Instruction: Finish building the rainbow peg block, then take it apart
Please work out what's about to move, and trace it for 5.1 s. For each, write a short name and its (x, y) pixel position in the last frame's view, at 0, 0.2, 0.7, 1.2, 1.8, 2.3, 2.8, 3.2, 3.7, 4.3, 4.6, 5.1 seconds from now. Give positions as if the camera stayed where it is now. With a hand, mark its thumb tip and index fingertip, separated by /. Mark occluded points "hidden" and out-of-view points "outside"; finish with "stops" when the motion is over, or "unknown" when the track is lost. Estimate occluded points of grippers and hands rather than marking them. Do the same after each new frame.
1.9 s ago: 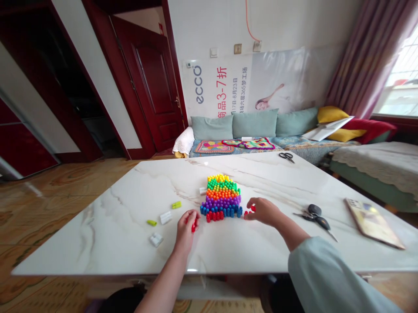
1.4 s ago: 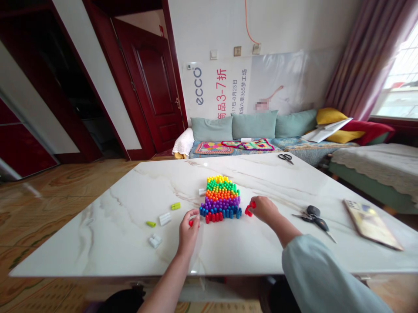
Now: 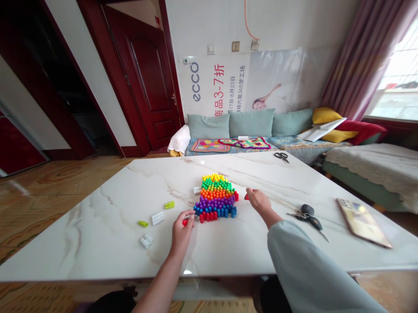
red peg piece: (247, 197) (243, 201) (240, 200) stops
red peg piece: (185, 222) (185, 222) (185, 223) (184, 226) (189, 232) (246, 194) (245, 202) (241, 202) (238, 204) stops
white peg piece: (157, 218) (157, 218) (157, 218) (157, 218) (157, 218) (157, 218) (157, 218) (157, 218) (157, 218) (157, 218) (157, 218) (168, 214)
left hand: (195, 215)/(194, 213) (195, 214)/(194, 213) (195, 215)/(194, 213) (174, 212)/(187, 209) (180, 219)/(191, 208) (174, 213)/(186, 206) (176, 212)/(187, 207) (178, 212)/(188, 207) (177, 212)/(187, 207) (177, 230)/(180, 225) (157, 243)/(148, 223) (176, 218)/(168, 204)
right hand: (249, 190)/(246, 199) (243, 195)/(245, 203) (240, 201)/(242, 199) (235, 194)/(237, 197) (194, 230)/(188, 225) (246, 198)/(247, 196) (245, 208)/(246, 203) (242, 208)/(242, 198) (241, 206)/(241, 197) (211, 220)/(205, 218) (206, 234)/(199, 232) (206, 242)/(199, 239)

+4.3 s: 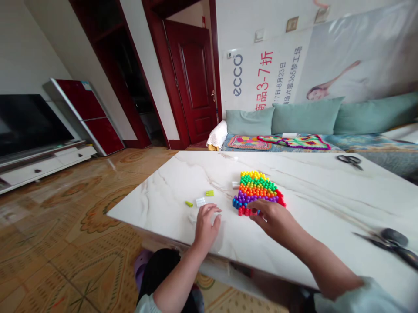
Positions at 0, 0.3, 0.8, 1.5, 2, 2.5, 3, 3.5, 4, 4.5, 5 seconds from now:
lime green peg piece: (189, 203) (189, 203) hidden hidden (220, 198) (231, 205) (223, 208) (220, 201) (220, 198) stops
lime green peg piece: (209, 193) (209, 193) (209, 193) (211, 188) (224, 204) (242, 208) (263, 194) (280, 184) (275, 182) (275, 187) (272, 188)
white peg piece: (201, 202) (201, 202) (208, 201) (211, 193) (216, 201) (230, 211) (220, 215) (219, 209) stops
white peg piece: (193, 217) (194, 220) hidden hidden hidden (210, 203) stops
left hand: (218, 215)/(221, 212) (200, 222)/(194, 205) (215, 206)/(209, 192) (213, 190)/(214, 184) (215, 194)/(218, 197) (225, 200)/(230, 198) (223, 205)/(220, 199) (219, 194)/(219, 191) (224, 201)/(221, 192) stops
right hand: (253, 214)/(246, 211) (247, 226)/(240, 222) (247, 233)/(240, 229) (241, 242)/(236, 234) (242, 221)/(238, 212) (243, 214)/(238, 208) (264, 196)/(261, 193) (282, 186)/(281, 184) (278, 183)/(277, 181) (279, 187)/(274, 186) (276, 189)/(272, 192)

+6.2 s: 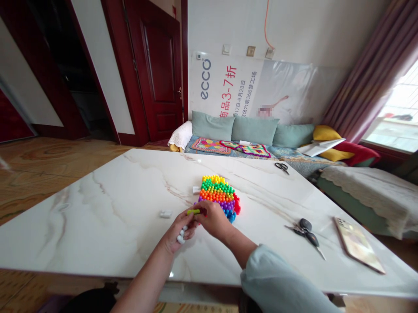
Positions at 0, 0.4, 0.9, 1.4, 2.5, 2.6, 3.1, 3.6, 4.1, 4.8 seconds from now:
red peg piece: (236, 199) (236, 199) (236, 199) (241, 201) (248, 202) stops
red peg piece: (237, 205) (237, 205) (237, 205) (240, 206) (249, 212) stops
lime green peg piece: (193, 211) (194, 210) (193, 207) (193, 207) (198, 202) (220, 184) (235, 195) stops
white peg piece: (182, 235) (182, 233) (182, 230) (182, 230) (184, 233) (183, 230) (184, 230) (183, 228) (179, 226) (178, 227)
left hand: (195, 214)/(200, 212) (194, 212)/(195, 216) (192, 209)/(195, 209) (192, 209)/(195, 209) (193, 211)/(198, 213) (192, 209)/(197, 207) (192, 208)/(198, 206) (187, 204)/(195, 205) (180, 204)/(187, 202) (182, 205)/(187, 202)
right hand: (200, 217)/(191, 211) (202, 207)/(199, 205) (237, 194)/(235, 192) (246, 198)/(242, 196) (207, 199)/(203, 195) (224, 189)/(222, 184) (239, 195)/(237, 193) (214, 196)/(210, 194) (251, 198)/(244, 193) (249, 206)/(250, 202)

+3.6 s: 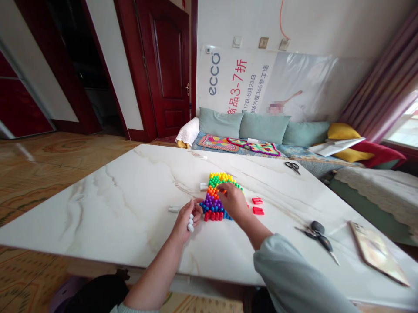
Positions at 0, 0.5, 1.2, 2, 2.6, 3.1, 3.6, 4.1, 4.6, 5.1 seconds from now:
red peg piece: (257, 201) (257, 201) (260, 202) (252, 204) (247, 208) stops
left hand: (195, 200)/(203, 201) (189, 199)/(195, 198) (190, 201)/(195, 198) (191, 201)/(195, 199) (191, 201)/(195, 199) (191, 201)/(195, 199) (188, 200)/(195, 199) (183, 198)/(192, 199) stops
right hand: (222, 193)/(218, 191) (259, 197)/(253, 191) (257, 205)/(258, 201) (253, 207)/(248, 203) (253, 206)/(247, 206) (261, 204)/(254, 199) (261, 217)/(261, 210) (262, 209)/(263, 208) (257, 217)/(256, 216) (254, 213)/(251, 210)

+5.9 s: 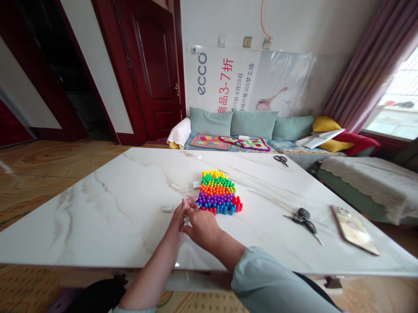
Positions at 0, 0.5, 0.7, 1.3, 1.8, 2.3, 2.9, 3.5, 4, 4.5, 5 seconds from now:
white peg piece: (187, 221) (191, 218) (197, 216) (216, 215) (216, 220) (214, 218) (215, 219) (215, 219) (216, 218) stops
white peg piece: (168, 209) (176, 209) (179, 209) (189, 210) (204, 222) (204, 217) (205, 216) (205, 219) (206, 218) (206, 215) (216, 218)
left hand: (186, 198)/(195, 200) (179, 202)/(182, 202) (175, 210)/(174, 198) (189, 205)/(186, 198) (210, 224)/(212, 221) (204, 217)/(208, 216) (204, 220)/(208, 214) (205, 220)/(208, 218) (204, 220)/(208, 215) (202, 218)/(205, 211) (189, 196)/(191, 192)
right hand: (183, 228)/(187, 216) (198, 217)/(196, 217) (203, 214)/(201, 215) (223, 214)/(219, 214) (222, 218)/(219, 218) (221, 216)/(218, 214) (222, 218)/(218, 213) (222, 216)/(219, 216) (223, 215)/(220, 214) (222, 214)/(218, 213) (222, 209)/(220, 209)

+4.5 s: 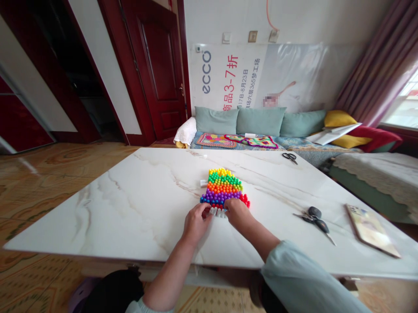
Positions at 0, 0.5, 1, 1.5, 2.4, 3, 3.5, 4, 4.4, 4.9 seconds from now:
white peg piece: (222, 213) (223, 212) (223, 212) (223, 212) (227, 214) (233, 212) stops
white peg piece: (214, 211) (224, 214) stops
white peg piece: (204, 183) (204, 183) (199, 183) (188, 191) (211, 211) stops
left hand: (209, 215)/(212, 208) (196, 194)/(198, 189) (195, 186)/(199, 182) (188, 194)/(186, 193) (203, 213)/(205, 210) (204, 217)/(208, 214) (202, 216)/(207, 213) stops
right hand: (229, 211)/(225, 210) (229, 206)/(227, 206) (238, 199)/(237, 203) (226, 204)/(223, 204) (236, 220)/(234, 215) (239, 228)/(235, 221) (256, 217)/(258, 219) (267, 234)/(268, 237) outside unknown

